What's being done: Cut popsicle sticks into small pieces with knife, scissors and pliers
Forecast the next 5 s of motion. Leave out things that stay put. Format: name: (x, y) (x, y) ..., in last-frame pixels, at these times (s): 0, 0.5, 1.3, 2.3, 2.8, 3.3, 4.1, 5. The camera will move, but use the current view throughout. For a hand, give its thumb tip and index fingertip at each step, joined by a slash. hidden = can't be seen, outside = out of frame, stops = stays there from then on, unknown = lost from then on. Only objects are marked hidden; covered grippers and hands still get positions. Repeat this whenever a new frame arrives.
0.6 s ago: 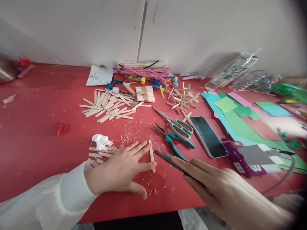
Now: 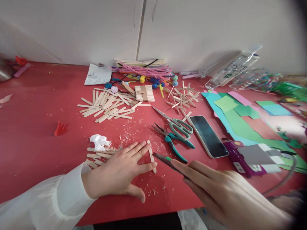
green and black utility knife: (180, 169) (182, 170) (183, 168) (182, 169) (187, 168) (183, 171) (193, 176) (189, 171)
left hand: (148, 203)/(155, 166) (149, 209)/(158, 166) (153, 210)/(158, 164) (154, 213)/(159, 163) (155, 218)/(159, 162) (154, 212)/(159, 163) (157, 219)/(159, 162) (157, 220)/(159, 162)
right hand: (198, 179)/(169, 162) (201, 180)/(171, 162) (201, 174)/(171, 162) (198, 179)/(168, 161) (184, 169)/(165, 160) (196, 175)/(169, 160) (184, 171)/(166, 163) (180, 173)/(163, 166)

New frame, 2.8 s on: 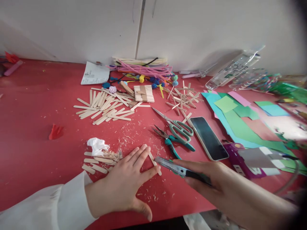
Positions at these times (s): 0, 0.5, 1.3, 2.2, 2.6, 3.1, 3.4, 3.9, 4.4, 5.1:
green and black utility knife: (188, 173) (184, 177) (194, 182) (190, 178) (194, 189) (191, 183) (180, 175) (185, 179) (184, 178) (185, 170)
left hand: (156, 226)/(159, 166) (155, 219)/(159, 167) (157, 228)/(159, 166) (157, 229)/(159, 166) (158, 226)/(160, 166) (156, 222)/(157, 168) (155, 222)/(158, 166) (156, 217)/(159, 167) (154, 217)/(159, 167) (156, 218)/(159, 168)
right hand: (185, 175)/(165, 164) (198, 182)/(169, 165) (185, 176)/(166, 167) (181, 179)/(164, 172) (179, 176)/(168, 168) (197, 185)/(174, 165) (202, 188)/(172, 171) (205, 191)/(174, 174) (206, 191)/(176, 174) (208, 189)/(176, 168)

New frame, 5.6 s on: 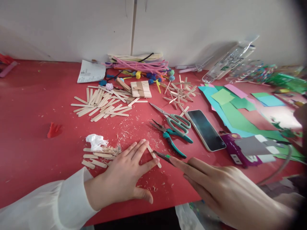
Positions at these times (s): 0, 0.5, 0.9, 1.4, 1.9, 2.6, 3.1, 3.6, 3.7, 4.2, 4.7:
wooden popsicle stick: (153, 155) (153, 155) (153, 155) (153, 155) (153, 155) (153, 155) (151, 154) (150, 156) (151, 156) (152, 156) (150, 140)
green and black utility knife: (177, 165) (176, 161) (185, 160) (186, 170) (177, 164) (189, 170) (175, 115) (164, 118) (163, 119) (161, 120) (161, 123)
left hand: (154, 207)/(158, 159) (158, 212)/(158, 160) (158, 211)/(159, 159) unknown
right hand: (204, 179)/(172, 163) (201, 173)/(170, 168) (181, 162)/(162, 149) (193, 171)/(167, 157) (195, 173)/(165, 161) (183, 172)/(166, 156) (173, 118)/(173, 99) (162, 121)/(158, 108) (161, 121)/(157, 109) (159, 124)/(154, 112) (156, 126)/(151, 119)

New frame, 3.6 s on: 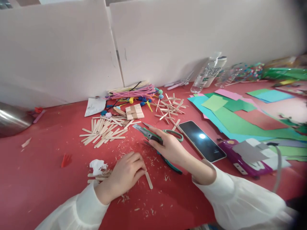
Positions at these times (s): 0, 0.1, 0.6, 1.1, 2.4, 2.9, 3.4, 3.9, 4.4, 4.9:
wooden popsicle stick: (147, 175) (147, 176) (148, 176) (141, 159) (139, 160) (140, 168) (142, 162) (141, 164) stops
green and black utility knife: (153, 137) (153, 138) (152, 139) (150, 142) (146, 145) (147, 145) (149, 144) (147, 147) stops
left hand: (145, 169)/(144, 172) (143, 169)/(143, 173) (145, 170)/(145, 173) (135, 153)/(136, 159) (135, 158)/(138, 164) (138, 161)/(139, 170) (141, 160)/(141, 166) (138, 163)/(140, 169) (135, 162)/(135, 173) (136, 161)/(132, 172)
right hand: (151, 140)/(148, 129) (151, 140)/(147, 129) (150, 143)/(145, 132) (144, 146)/(143, 139) (141, 152)/(142, 136) (141, 152)/(142, 139) (143, 151)/(144, 137) (142, 154)/(142, 140) (142, 156)/(140, 142) (145, 153)/(143, 140)

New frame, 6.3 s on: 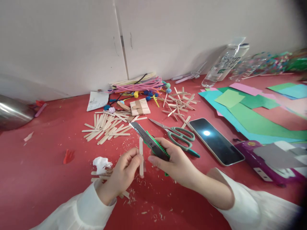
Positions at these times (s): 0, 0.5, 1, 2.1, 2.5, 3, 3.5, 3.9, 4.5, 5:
wooden popsicle stick: (141, 157) (145, 158) (145, 161) (144, 153) (148, 160) (149, 164) (150, 160) (140, 149) (126, 142) (128, 143)
green and black utility knife: (155, 146) (153, 150) (151, 155) (163, 136) (155, 143) (153, 146) (155, 142) (159, 139) (158, 155) (157, 159)
left hand: (142, 154)/(141, 168) (148, 162)/(144, 164) (147, 161)/(147, 164) (147, 155)/(143, 161) (152, 161)/(148, 171) (148, 162)/(148, 176) (146, 160)/(145, 170) (147, 155)/(143, 160) (131, 145)/(130, 152) (132, 145)/(130, 152)
right hand: (149, 156)/(149, 149) (150, 156)/(147, 142) (152, 157)/(144, 143) (158, 143)/(159, 135) (149, 151)/(151, 140) (148, 155)/(148, 143) (151, 151)/(150, 140) (160, 137)/(156, 137) (162, 158)/(148, 145) (160, 160)/(145, 148)

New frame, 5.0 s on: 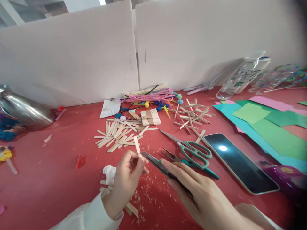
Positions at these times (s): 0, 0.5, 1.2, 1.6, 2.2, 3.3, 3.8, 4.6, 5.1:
wooden popsicle stick: (140, 154) (141, 155) (142, 157) (142, 159) (143, 157) (151, 158) (147, 155) (143, 152) (158, 158)
green and black utility knife: (170, 175) (172, 176) (174, 176) (173, 176) (174, 169) (173, 178) stops
teal-handled pliers: (181, 162) (181, 162) (181, 162) (181, 162) (181, 162) (183, 162) (181, 163) (177, 191) (173, 193)
left hand: (144, 157)/(141, 163) (143, 158)/(141, 165) (143, 158)/(142, 163) (150, 162)/(148, 172) (143, 152)/(146, 157) (152, 160)/(154, 171) (147, 158)/(146, 167) (144, 152)/(147, 160) (155, 163)/(160, 174)
right hand: (175, 177)/(158, 161) (175, 180)/(159, 165) (173, 177)/(161, 163) (175, 177)/(159, 164) (179, 170)/(165, 158) (177, 161)/(176, 159) (174, 161)/(176, 162) (166, 203)/(161, 194) (159, 202)/(161, 198)

